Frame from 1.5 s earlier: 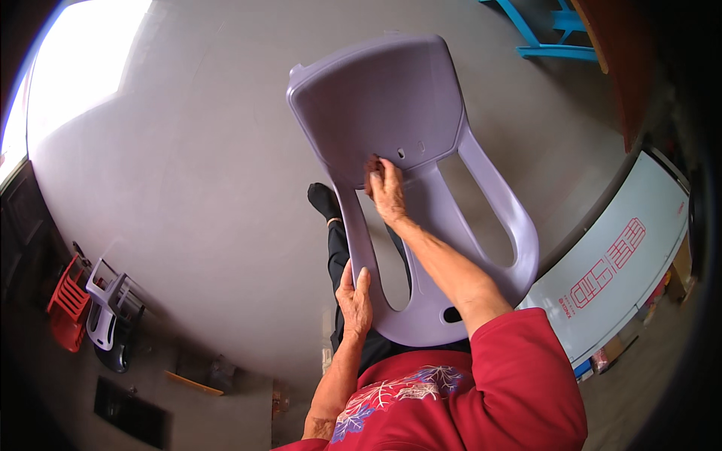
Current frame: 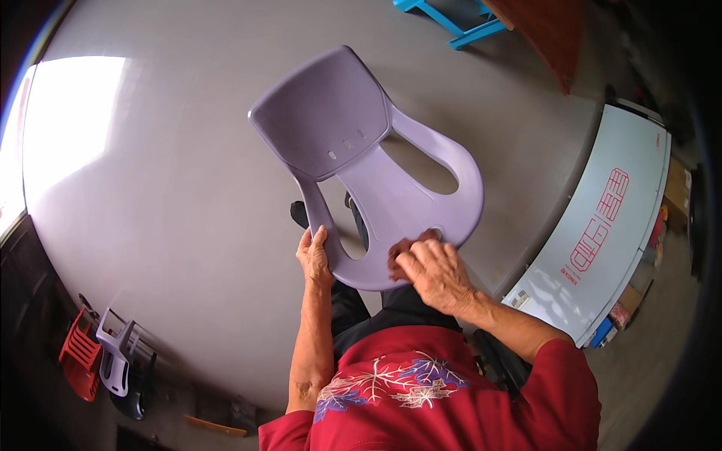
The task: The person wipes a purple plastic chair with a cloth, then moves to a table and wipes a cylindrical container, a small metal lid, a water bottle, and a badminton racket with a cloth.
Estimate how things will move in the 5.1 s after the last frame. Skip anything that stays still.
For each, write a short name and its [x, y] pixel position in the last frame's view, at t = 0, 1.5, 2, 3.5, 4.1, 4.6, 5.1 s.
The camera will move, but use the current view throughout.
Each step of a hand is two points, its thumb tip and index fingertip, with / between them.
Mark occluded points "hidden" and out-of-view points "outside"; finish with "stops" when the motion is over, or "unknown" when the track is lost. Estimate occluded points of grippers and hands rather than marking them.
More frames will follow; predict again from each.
purple plastic chair: [361, 169] [352, 164] [352, 151] [347, 152] [338, 158] [348, 161] [354, 164]
brown cloth: [406, 254] [366, 128] [340, 164] [280, 124] [280, 122] [319, 192] [470, 168]
left hand: [323, 228]/[321, 222] [327, 242]/[309, 229] [319, 229]/[305, 220] [324, 235]/[308, 224] [319, 234]/[305, 231] [319, 237]/[304, 231] [306, 232]/[298, 227]
right hand: [412, 267]/[409, 257] [375, 121]/[370, 110] [349, 171]/[340, 154] [292, 134]/[278, 122] [264, 143]/[264, 141] [298, 222]/[299, 221] [457, 151]/[458, 156]

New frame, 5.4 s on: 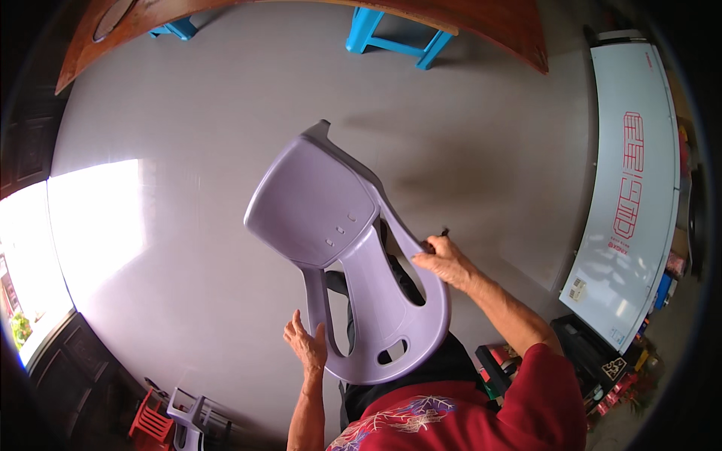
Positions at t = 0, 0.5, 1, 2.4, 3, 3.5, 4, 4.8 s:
purple plastic chair: [352, 248] [308, 252] [295, 258] [294, 279] [293, 272] [293, 276] [290, 283] [287, 290]
brown cloth: [433, 242] [351, 314] [318, 212] [289, 226] [301, 254] [323, 270] [322, 334] [374, 333]
left hand: [327, 323]/[303, 310] [393, 363]/[343, 323] [337, 354]/[334, 351] [262, 371]/[283, 365] [255, 374]/[279, 372] [250, 374]/[271, 366] [249, 369]/[272, 357] [244, 364]/[266, 351]
right hand: [415, 258]/[422, 256] [335, 311]/[343, 306] [283, 210]/[290, 207] [302, 228]/[296, 220] [316, 253]/[305, 244] [340, 279]/[336, 275] [316, 368]/[314, 366] [381, 358]/[375, 354]

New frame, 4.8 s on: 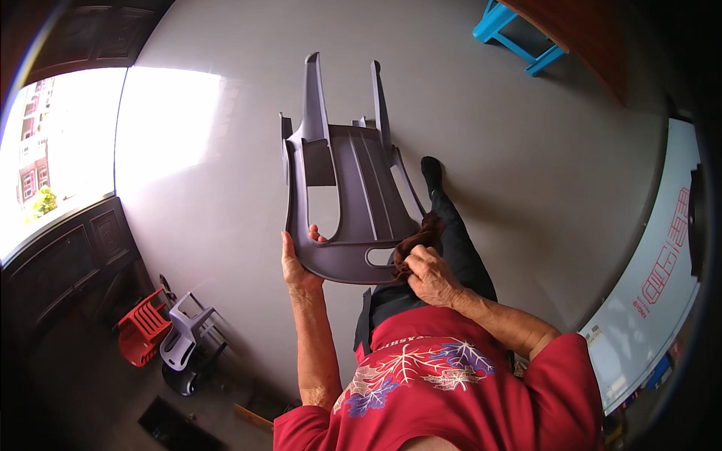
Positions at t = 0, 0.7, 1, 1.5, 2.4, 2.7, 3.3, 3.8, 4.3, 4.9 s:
purple plastic chair: [352, 175] [337, 164] [334, 150] [332, 155] [338, 161] [340, 156] [347, 161] [350, 169] [350, 161] [347, 174]
brown cloth: [415, 242] [301, 174] [308, 121] [325, 66] [296, 147] [316, 173] [363, 190] [338, 143] [374, 231] [385, 86]
left hand: [281, 233]/[309, 227] [323, 246]/[325, 246] [321, 248]/[326, 246] [328, 255]/[333, 251] [332, 256]/[336, 252] [322, 257]/[333, 256] [318, 258]/[335, 261] [320, 257]/[336, 260] [314, 254]/[332, 255] [306, 266]/[326, 271]
right hand: [413, 272]/[409, 264] [310, 188]/[306, 184] [319, 120]/[317, 115] [326, 84]/[332, 71] [305, 168]/[302, 157] [327, 174]/[321, 155] [362, 174]/[360, 162] [343, 150]/[341, 132] [393, 234]/[379, 221] [391, 89]/[389, 80]

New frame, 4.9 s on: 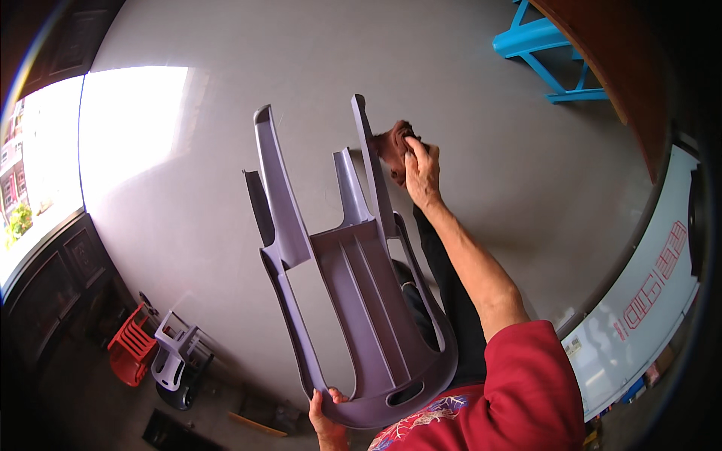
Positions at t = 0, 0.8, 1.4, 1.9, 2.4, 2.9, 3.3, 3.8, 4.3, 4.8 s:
purple plastic chair: [344, 271] [342, 266] [346, 264] [350, 266] [347, 267] [325, 267] [319, 266] [336, 249] [342, 241] [308, 248]
brown cloth: [396, 149] [387, 223] [412, 277] [433, 315] [389, 212] [306, 236] [297, 202] [317, 198] [316, 89] [289, 206]
left hand: [313, 393]/[334, 396] [310, 392]/[327, 397] [303, 393]/[326, 397] [299, 392]/[322, 397] [312, 392]/[331, 395] [325, 390]/[327, 382] [339, 387]/[334, 376] [345, 386]/[334, 370] [356, 388]/[342, 369] [325, 388]/[311, 365]
right hand: [405, 155]/[403, 140] [392, 243]/[390, 224] [417, 274]/[409, 260] [432, 304]/[425, 301] [390, 227]/[388, 224] [312, 237]/[309, 228] [309, 201]/[301, 191] [290, 217]/[278, 210] [310, 105]/[306, 99] [306, 245]/[292, 246]

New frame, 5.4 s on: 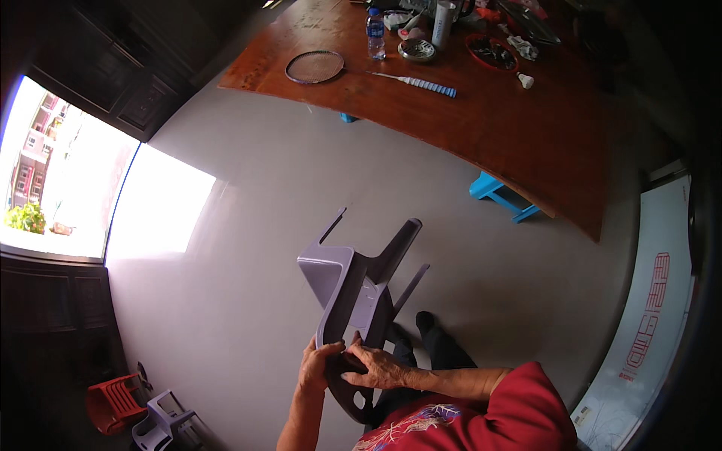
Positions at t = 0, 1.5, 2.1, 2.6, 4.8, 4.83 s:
purple plastic chair: [355, 299] [479, 272] [499, 290] [505, 289] stops
brown cloth: [352, 361] [524, 309] hidden hidden [470, 166] [471, 166]
left hand: [339, 345]/[335, 332] [301, 389]/[303, 387] [337, 346]/[335, 342] [325, 328]/[322, 326] [439, 42]/[419, 25] [441, 39]/[421, 20]
right hand: [346, 380]/[347, 356] [538, 304]/[542, 298] [537, 337]/[533, 334] [542, 353]/[543, 360] [471, 162]/[476, 162] [473, 164]/[478, 164]

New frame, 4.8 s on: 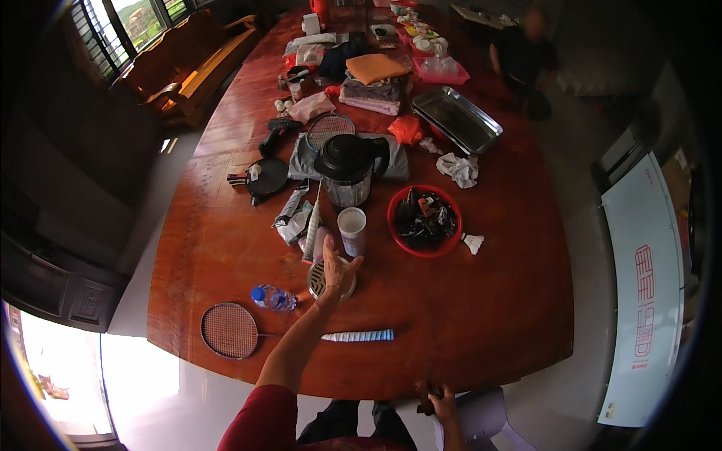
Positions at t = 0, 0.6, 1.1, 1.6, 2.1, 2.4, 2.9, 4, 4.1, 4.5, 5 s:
brown cloth: [428, 396] [450, 336] [440, 318] outside outside outside [314, 441] [504, 265] [511, 257] stops
white cylindrical shuttlecock tube: [353, 232] [382, 251] [406, 369] [430, 418] [353, 443] outside [287, 413] [380, 295] [377, 299] [376, 316] [385, 303]
crumpled white cloth: [458, 169] [458, 169] [458, 169] [458, 169] [458, 169] [458, 169] [458, 169] [458, 169] [458, 169] [458, 168] [492, 198]
left hand: [361, 257]/[327, 234] [399, 264]/[386, 242] [407, 375]/[392, 321] [432, 426]/[406, 365] outside/[330, 401] outside/[296, 444] [281, 434]/[279, 374] [397, 296]/[374, 282] [385, 301]/[364, 286] [381, 312]/[362, 302] [401, 303]/[379, 295]
right hand: [430, 395]/[435, 387] [458, 334]/[465, 321] [434, 296]/[433, 282] [469, 417]/[478, 404] [388, 444]/[383, 425] outside/[274, 450] [323, 403]/[328, 380] [501, 274]/[505, 265] [493, 253]/[499, 240] [461, 184]/[460, 163] [501, 201]/[504, 198]

